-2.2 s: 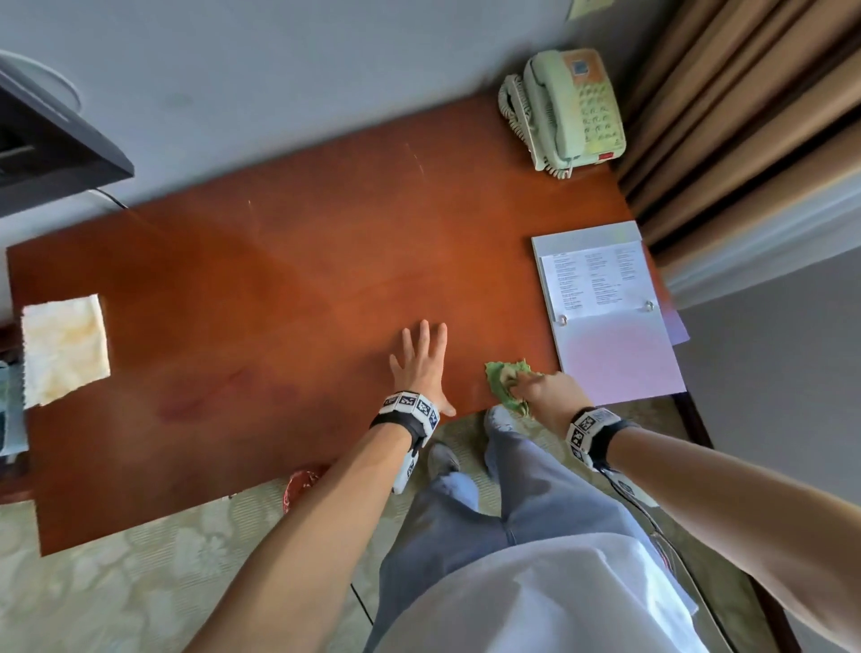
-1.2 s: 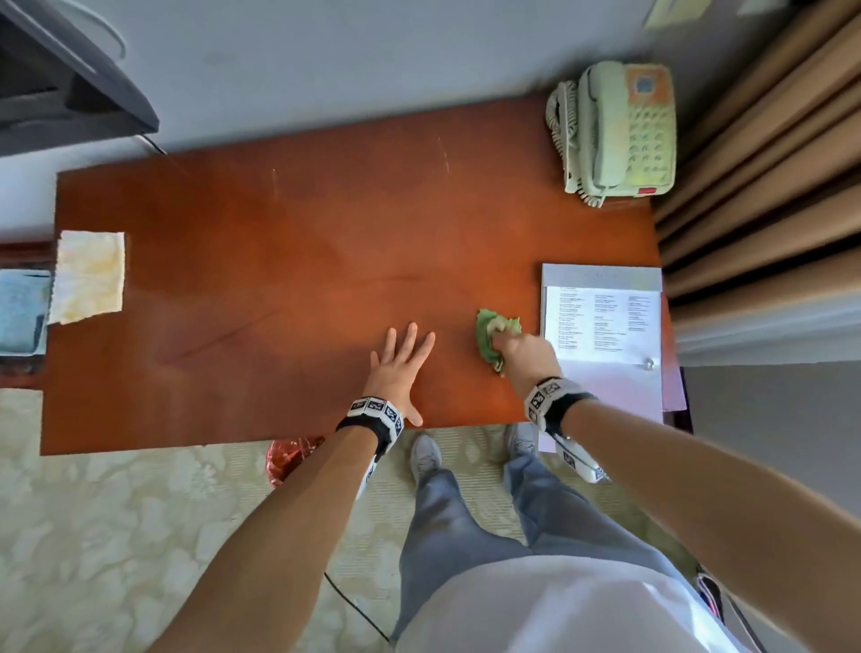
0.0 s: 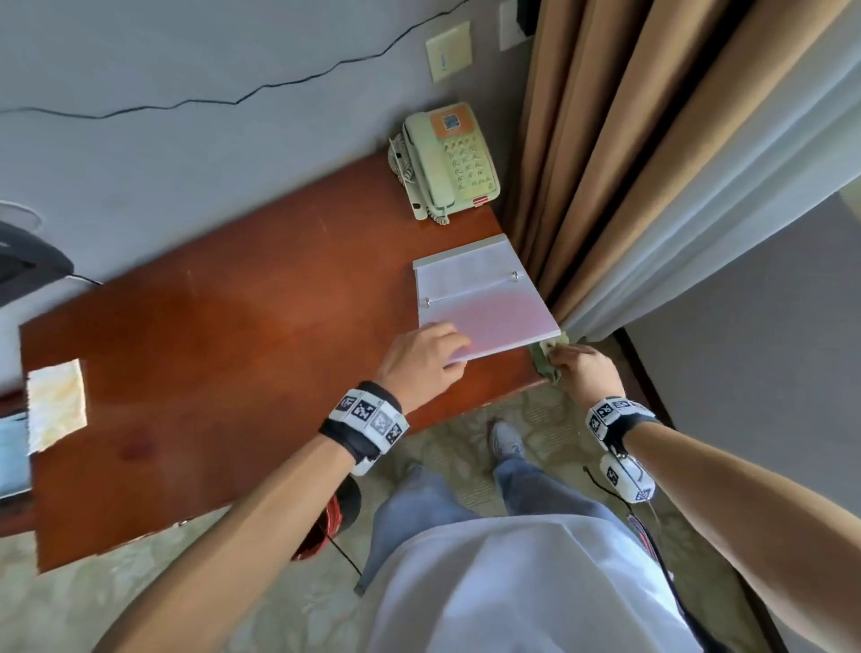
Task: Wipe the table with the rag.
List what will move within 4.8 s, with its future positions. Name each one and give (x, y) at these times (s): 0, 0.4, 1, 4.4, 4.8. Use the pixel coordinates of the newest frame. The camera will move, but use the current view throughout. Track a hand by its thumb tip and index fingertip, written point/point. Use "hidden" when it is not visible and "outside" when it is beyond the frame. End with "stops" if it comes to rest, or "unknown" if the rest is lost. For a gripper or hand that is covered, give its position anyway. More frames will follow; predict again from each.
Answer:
green rag: (546, 357) (467, 366) (497, 354) hidden (556, 290)
pink and gray binder with printed sheet: (482, 299) (479, 269) (480, 258) (474, 229) (469, 289)
left hand: (456, 361)/(462, 348) (448, 307)/(448, 302) (441, 286)/(443, 281) (420, 245)/(423, 247) (449, 346)/(453, 340)
right hand: (562, 379)/(546, 361) (496, 385)/(468, 371) (533, 387)/(509, 376) (441, 295)/(437, 288) (560, 303)/(555, 296)

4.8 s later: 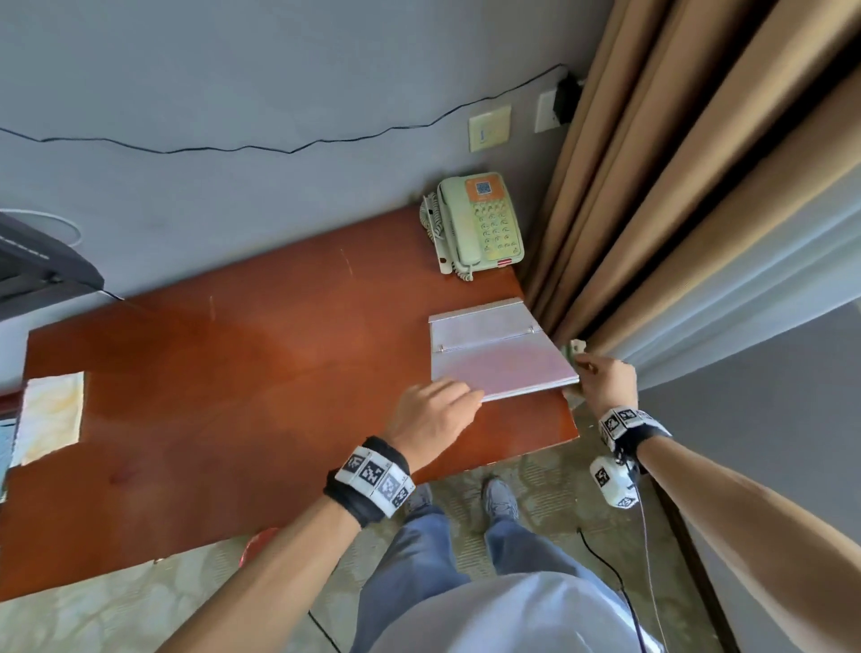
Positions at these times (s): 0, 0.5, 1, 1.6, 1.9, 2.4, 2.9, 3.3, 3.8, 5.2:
green rag: (574, 358) (515, 282) (487, 285) (392, 328) (412, 390) (386, 276) (368, 372) (337, 250) (352, 329) (385, 241)
pink and gray binder with printed sheet: (495, 351) (496, 394) (503, 392) stops
left hand: (472, 407)/(476, 402) (481, 506)/(500, 481) (482, 481)/(485, 400) (490, 477)/(486, 398) (483, 485)/(482, 423) (485, 466)/(478, 408) (345, 405)/(306, 345) (346, 408)/(311, 342) (343, 407)/(310, 342) (368, 375)/(343, 302)
right hand: (577, 372)/(573, 364) (525, 290)/(517, 287) (502, 299)/(493, 298) (420, 331)/(409, 337) (438, 380)/(438, 391) (408, 275)/(396, 282) (395, 383)/(372, 377) (349, 261)/(346, 262) (376, 339)/(360, 336) (400, 252)/(391, 249)

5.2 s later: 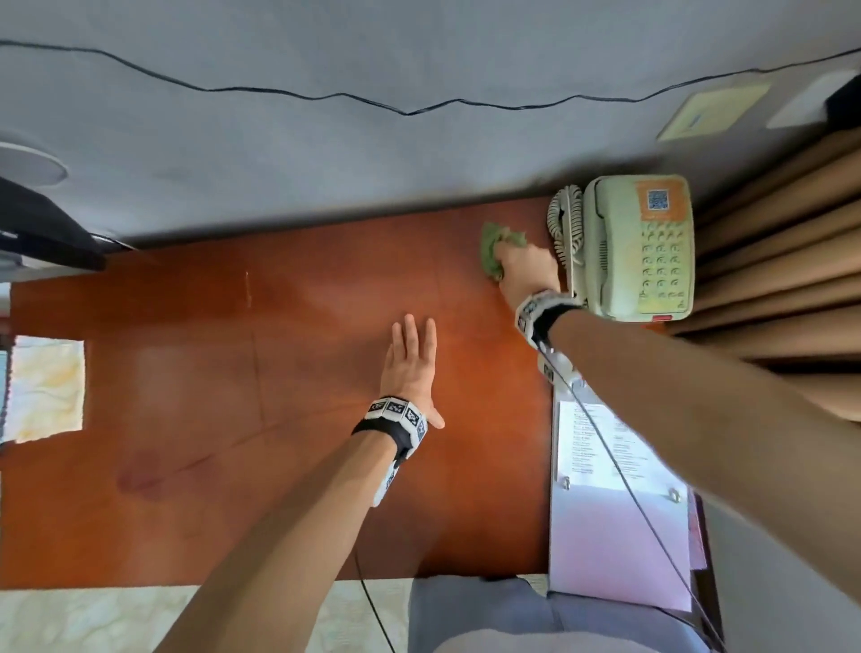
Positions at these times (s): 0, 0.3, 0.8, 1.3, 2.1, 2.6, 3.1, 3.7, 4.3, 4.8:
green rag: (498, 249) (497, 203) (538, 360) (745, 397) (705, 381) (712, 358) (710, 366) (600, 326) (565, 274) (566, 206)
pale green corded telephone: (630, 248) (630, 248) (630, 248) (630, 248) (652, 246) (674, 252) (678, 252) (509, 248) (466, 236) (502, 227)
left hand: (445, 427)/(425, 322) (443, 424)/(425, 320) (476, 392)/(440, 313) (622, 295)/(577, 308) (691, 273)/(606, 283) (711, 276)/(636, 281) (711, 261)/(654, 272) (513, 290)/(458, 261) (477, 292)/(428, 258) (493, 302)/(465, 259)
right hand: (517, 272)/(502, 261) (514, 221)/(499, 215) (557, 381)/(546, 373) (759, 420)/(748, 407) (720, 403)/(708, 394) (719, 378)/(720, 364) (718, 390)/(723, 371) (621, 349)/(609, 345) (593, 304)/(572, 294) (586, 230)/(572, 228)

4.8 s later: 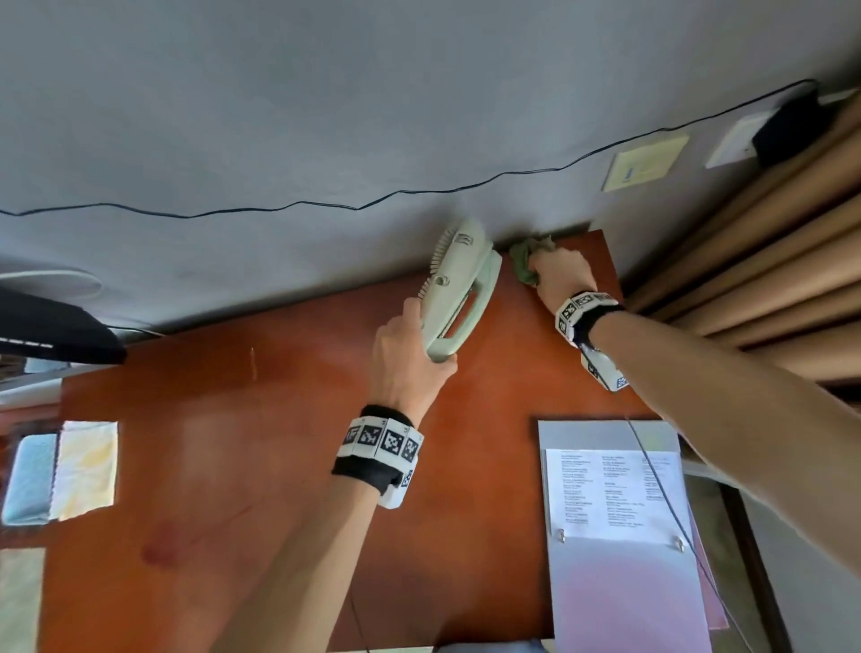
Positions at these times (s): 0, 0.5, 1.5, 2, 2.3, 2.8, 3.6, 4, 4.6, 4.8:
green rag: (527, 259) (499, 256) (683, 336) (529, 411) (470, 403) (434, 317) (426, 424) (390, 279) (405, 479) (395, 462)
pale green corded telephone: (460, 288) (434, 300) (553, 278) (570, 279) stops
left hand: (455, 359)/(423, 323) (451, 337)/(405, 318) (568, 312)/(518, 319) (492, 347)/(443, 332) (386, 427)/(342, 362) (385, 446)/(354, 367) (383, 446)/(352, 369) (386, 444)/(354, 368) (357, 460)/(318, 390) (334, 475)/(302, 403)
right hand: (549, 279)/(537, 278) (520, 278)/(512, 276) (695, 352)/(695, 340) (553, 429)/(535, 422) (476, 440)/(468, 398) (437, 331)/(439, 322) (465, 449)/(430, 444) (401, 287)/(404, 284) (440, 497)/(408, 487) (421, 478)/(397, 470)

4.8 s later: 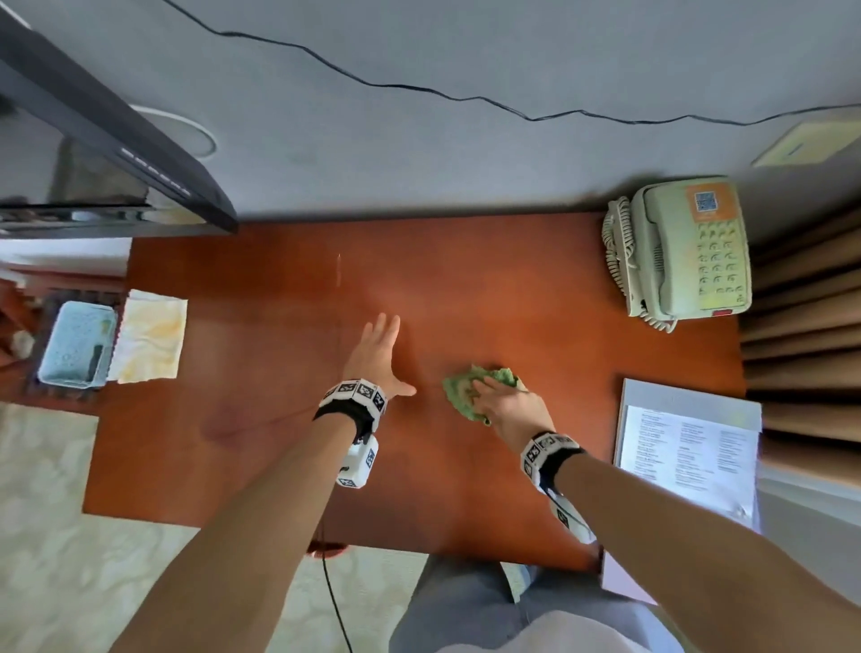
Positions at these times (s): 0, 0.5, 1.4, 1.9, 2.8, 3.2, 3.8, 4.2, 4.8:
green rag: (474, 390) (471, 215) (425, 359) (434, 214) (402, 262) (391, 236) (351, 337) (366, 216) (345, 395)
left hand: (414, 391)/(392, 316) (414, 359)/(393, 291) (378, 357)/(368, 285) (379, 357)/(370, 285) (321, 372)/(289, 304) (320, 372)/(288, 304) (297, 393)/(285, 306) stops
right hand: (498, 410)/(473, 399) (486, 223)/(484, 220) (445, 378)/(428, 367) (441, 226)/(441, 214) (411, 279)/(403, 277) (405, 256)/(395, 243) (365, 347)/(351, 342) (373, 223)/(376, 212) (361, 406)/(348, 410)

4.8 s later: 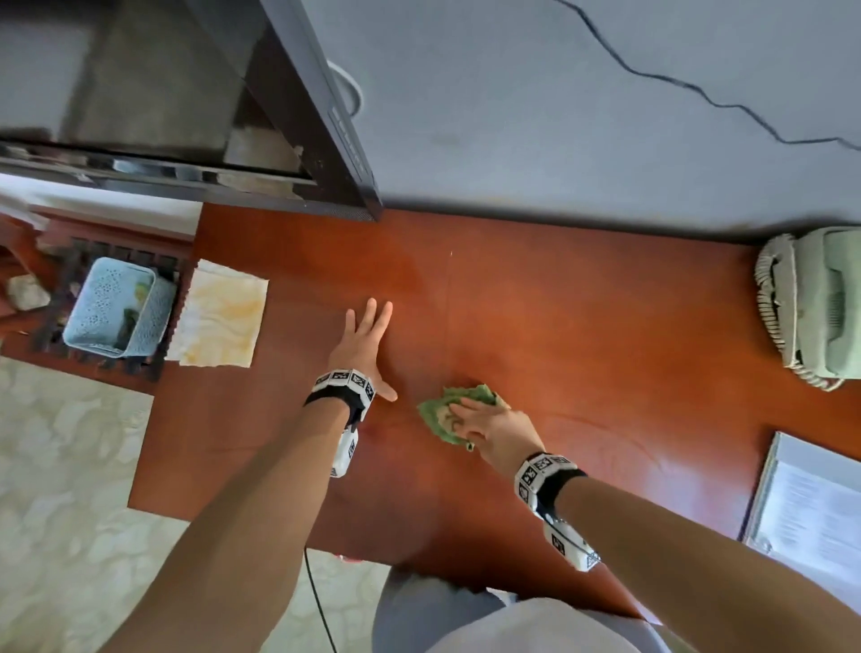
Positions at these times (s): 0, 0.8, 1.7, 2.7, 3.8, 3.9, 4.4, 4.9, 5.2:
green rag: (452, 413) (436, 257) (423, 224) (384, 272) (355, 255) (353, 225) (327, 329) (318, 261) (324, 222)
left hand: (393, 402)/(386, 303) (394, 402)/(387, 305) (343, 391)/(335, 297) (306, 413)/(293, 319) (306, 414)/(296, 319) (307, 413)/(296, 319) (280, 392)/(278, 307) (230, 365)/(234, 290) (230, 365)/(234, 287)
right hand: (470, 429)/(455, 430) (439, 279)/(436, 260) (420, 225)/(430, 225) (386, 294)/(382, 277) (369, 282)/(357, 264) (376, 239)/(368, 231) (336, 360)/(329, 345) (322, 280)/(322, 279) (333, 224)/(336, 221)

